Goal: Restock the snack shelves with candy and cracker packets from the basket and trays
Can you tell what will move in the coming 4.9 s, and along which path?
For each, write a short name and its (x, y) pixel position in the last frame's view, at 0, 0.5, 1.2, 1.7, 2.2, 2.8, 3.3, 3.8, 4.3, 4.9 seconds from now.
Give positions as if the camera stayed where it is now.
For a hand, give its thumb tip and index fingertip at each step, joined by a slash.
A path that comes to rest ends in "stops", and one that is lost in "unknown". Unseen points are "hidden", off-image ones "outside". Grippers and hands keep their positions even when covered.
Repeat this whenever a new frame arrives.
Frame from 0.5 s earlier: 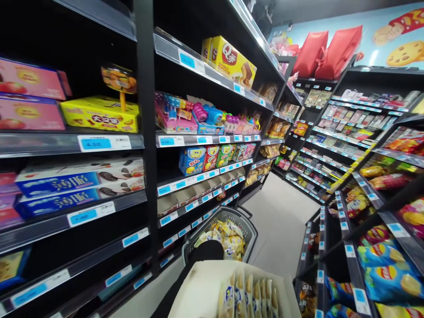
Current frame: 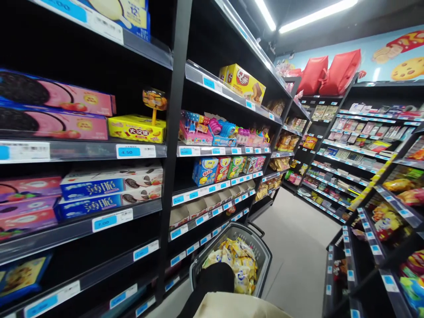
cream and green potato stick packet: hidden outside (277, 307) (272, 308) (272, 314) (292, 308) (300, 317) (275, 273) (250, 246) hidden
cream and green potato stick packet: hidden hidden hidden hidden hidden outside outside outside (231, 307) (261, 274)

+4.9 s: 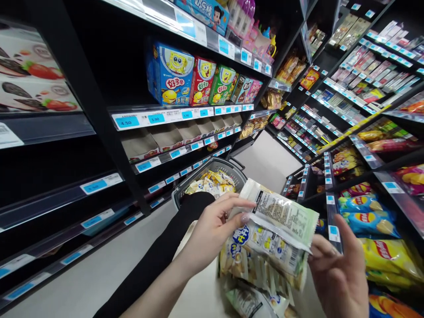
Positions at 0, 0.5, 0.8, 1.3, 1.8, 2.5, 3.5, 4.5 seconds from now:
cream and green potato stick packet: (273, 231) (280, 253) (276, 256) (290, 255) (278, 251) (279, 237) (288, 251) hidden
cream and green potato stick packet: hidden hidden hidden (233, 260) (233, 260) (233, 260) (233, 260) (246, 262)
left hand: (251, 215)/(257, 210) (259, 232)/(252, 241) (260, 232)/(250, 241) (250, 238)/(261, 230) (253, 216)/(230, 240) (247, 227)/(252, 196) (248, 228)/(249, 209) (239, 259)/(238, 257)
right hand: (327, 259)/(332, 219) (309, 263)/(307, 269) (306, 259)/(308, 264) (313, 280)/(308, 255) (309, 255)/(311, 280) (311, 252)/(322, 223) (306, 262)/(309, 239) (246, 195)/(242, 195)

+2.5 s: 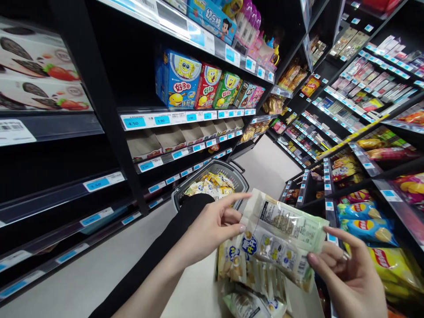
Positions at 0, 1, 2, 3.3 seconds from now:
cream and green potato stick packet: (280, 238) (288, 248) hidden hidden
cream and green potato stick packet: (232, 259) (232, 259) (245, 265) (278, 252)
left hand: (248, 228)/(253, 198) (249, 229)/(251, 210) (238, 262)/(237, 259) (259, 234)/(253, 236)
right hand: (309, 255)/(321, 227) (304, 265)/(308, 242) (246, 197)/(242, 197) unknown

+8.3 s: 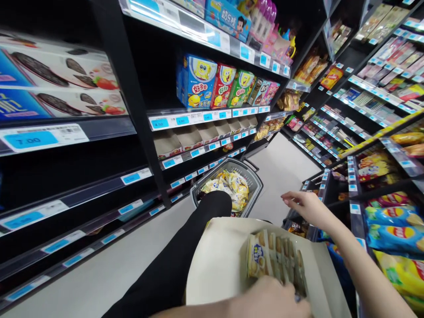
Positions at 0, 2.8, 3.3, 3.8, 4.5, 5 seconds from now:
cream and green potato stick packet: hidden (310, 270) (308, 267) (316, 241) (311, 254) (311, 225)
left hand: outside/(298, 313) (295, 246)/(268, 217) (274, 233)/(285, 233) (274, 219)/(272, 232) (257, 197)/(263, 227) (244, 233)/(246, 220)

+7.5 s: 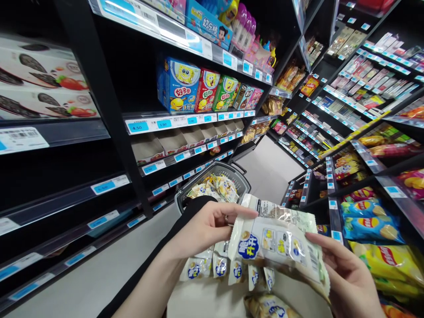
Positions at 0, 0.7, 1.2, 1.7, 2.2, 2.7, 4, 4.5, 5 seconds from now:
cream and green potato stick packet: (278, 240) (270, 241) (268, 236) (275, 239) (250, 198) (227, 189) hidden hidden hidden
cream and green potato stick packet: (237, 271) (237, 271) (237, 271) (237, 271) (237, 264) (243, 256) (269, 230) (283, 243) (282, 257)
left hand: (244, 236)/(259, 220) (249, 216)/(235, 236) (238, 207)/(246, 220) (238, 209)/(242, 214) (231, 269)/(244, 261) (237, 245)/(244, 249) (245, 221)/(251, 217) (258, 232)/(259, 237) (257, 233)/(261, 241)
right hand: (312, 254)/(306, 237) (301, 241)/(296, 258) (318, 253)/(302, 246) (311, 259)/(296, 253) (262, 186)/(261, 188) (247, 206)/(243, 206) (295, 252)/(311, 217) (308, 258)/(307, 258) (315, 255)/(318, 260)

